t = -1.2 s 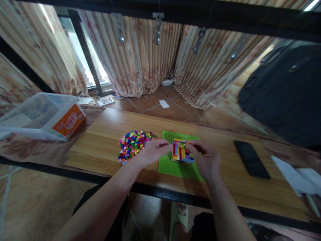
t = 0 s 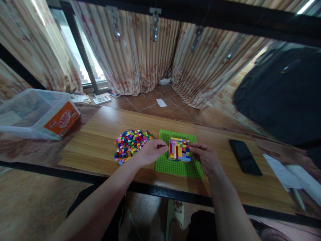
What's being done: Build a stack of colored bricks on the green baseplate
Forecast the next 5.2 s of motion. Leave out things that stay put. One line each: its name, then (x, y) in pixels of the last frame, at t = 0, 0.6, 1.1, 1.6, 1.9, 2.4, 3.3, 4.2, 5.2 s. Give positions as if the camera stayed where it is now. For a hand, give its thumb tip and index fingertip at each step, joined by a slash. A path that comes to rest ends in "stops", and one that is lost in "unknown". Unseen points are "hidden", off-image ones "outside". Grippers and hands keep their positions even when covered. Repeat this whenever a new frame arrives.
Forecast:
left hand: (169, 148)/(168, 153) (167, 148)/(167, 153) (146, 143)/(151, 143) (149, 148)/(152, 149) (151, 146)/(153, 148) (150, 146)/(152, 145) (167, 143)/(171, 145) (170, 144)/(173, 144) (171, 143)/(172, 146)
right hand: (189, 148)/(191, 146) (191, 147)/(193, 146) (192, 143)/(195, 142) (189, 144)/(192, 143) (189, 144)/(192, 143) (189, 144)/(191, 143) (188, 143)/(190, 142) (188, 142)/(190, 142) (180, 147)/(172, 145)

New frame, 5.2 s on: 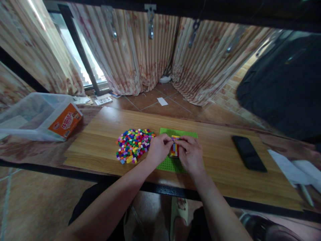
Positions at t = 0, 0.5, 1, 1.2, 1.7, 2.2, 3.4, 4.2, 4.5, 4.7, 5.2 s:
small green brick: hidden hidden hidden hidden hidden (162, 137) (171, 142) (180, 143) stops
left hand: (172, 141)/(173, 144) (162, 137)/(166, 139) (154, 138)/(157, 136) (154, 139)/(156, 139) (152, 143)/(156, 143) (160, 140)/(165, 138) (173, 142)/(174, 138) (169, 145)/(172, 143) (169, 145)/(172, 144) stops
right hand: (181, 145)/(173, 143) (187, 142)/(180, 139) (187, 142)/(181, 141) (187, 142)/(181, 140) (186, 142)/(181, 141) (185, 141)/(180, 140) (176, 144)/(172, 143) (183, 145)/(182, 145) stops

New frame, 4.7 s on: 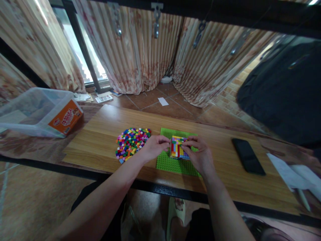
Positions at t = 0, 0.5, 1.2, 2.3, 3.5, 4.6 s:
small orange brick: hidden hidden hidden hidden (176, 141) (183, 145)
left hand: (169, 146)/(173, 144) (170, 147)/(173, 147) (148, 134)/(152, 133) (157, 138)/(159, 140) (178, 144)/(176, 143) (172, 143)/(172, 143)
right hand: (183, 145)/(182, 145) (182, 145)/(181, 146) (192, 140)/(190, 140) (190, 140)/(187, 140) (179, 143)/(176, 142) (184, 145)/(184, 146)

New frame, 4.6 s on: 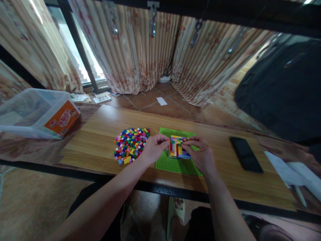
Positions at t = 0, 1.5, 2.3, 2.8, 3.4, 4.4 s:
left hand: (171, 143)/(171, 143) (176, 146)/(176, 145) (172, 143)/(172, 144) (172, 147)/(174, 147) (173, 148)/(175, 147) (144, 124)/(144, 123)
right hand: (183, 144)/(183, 145) (181, 145)/(178, 142) (188, 145)/(187, 145) (184, 144)/(185, 145) (182, 145)/(185, 145) (153, 156)/(150, 155)

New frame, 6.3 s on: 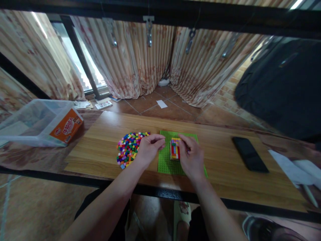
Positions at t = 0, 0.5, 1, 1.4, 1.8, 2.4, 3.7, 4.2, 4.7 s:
small white brick: (182, 144) (192, 143) (186, 147) (186, 147) hidden hidden hidden hidden hidden
left hand: (167, 141)/(166, 140) (167, 144)/(168, 145) (167, 146)/(169, 146) (168, 147)/(170, 147) (169, 147)/(170, 146) (173, 148)/(173, 146) (171, 147)/(173, 148) (172, 149)/(173, 149) (174, 153)/(177, 145)
right hand: (180, 141)/(176, 136) (192, 145)/(190, 143) (186, 149)/(187, 146) (186, 149)/(189, 146) (188, 148)/(190, 145) (176, 150)/(172, 146) (189, 148)/(189, 147) stops

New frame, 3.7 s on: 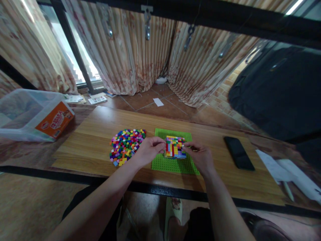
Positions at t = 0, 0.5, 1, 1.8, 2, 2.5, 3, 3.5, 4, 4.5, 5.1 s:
small pink brick: hidden hidden hidden hidden hidden hidden hidden (153, 143) (158, 139) (166, 137) (189, 146)
left hand: (166, 145)/(168, 146) (167, 147)/(168, 147) (169, 151)/(172, 143) (166, 147)/(169, 139) (152, 132)/(153, 126) (132, 123)/(134, 119) (134, 125)/(136, 121) (155, 142)/(156, 143) (160, 141)/(158, 140) (160, 140)/(161, 142) (160, 142)/(162, 143)
right hand: (183, 147)/(183, 145) (182, 147)/(184, 144) (181, 147)/(184, 144) (188, 139)/(191, 137) (168, 146)/(168, 145) (124, 169)/(122, 161) (126, 166)/(127, 160) (150, 146)/(151, 140) (160, 139)/(158, 139) (167, 138)/(165, 138) (191, 145)/(188, 146)

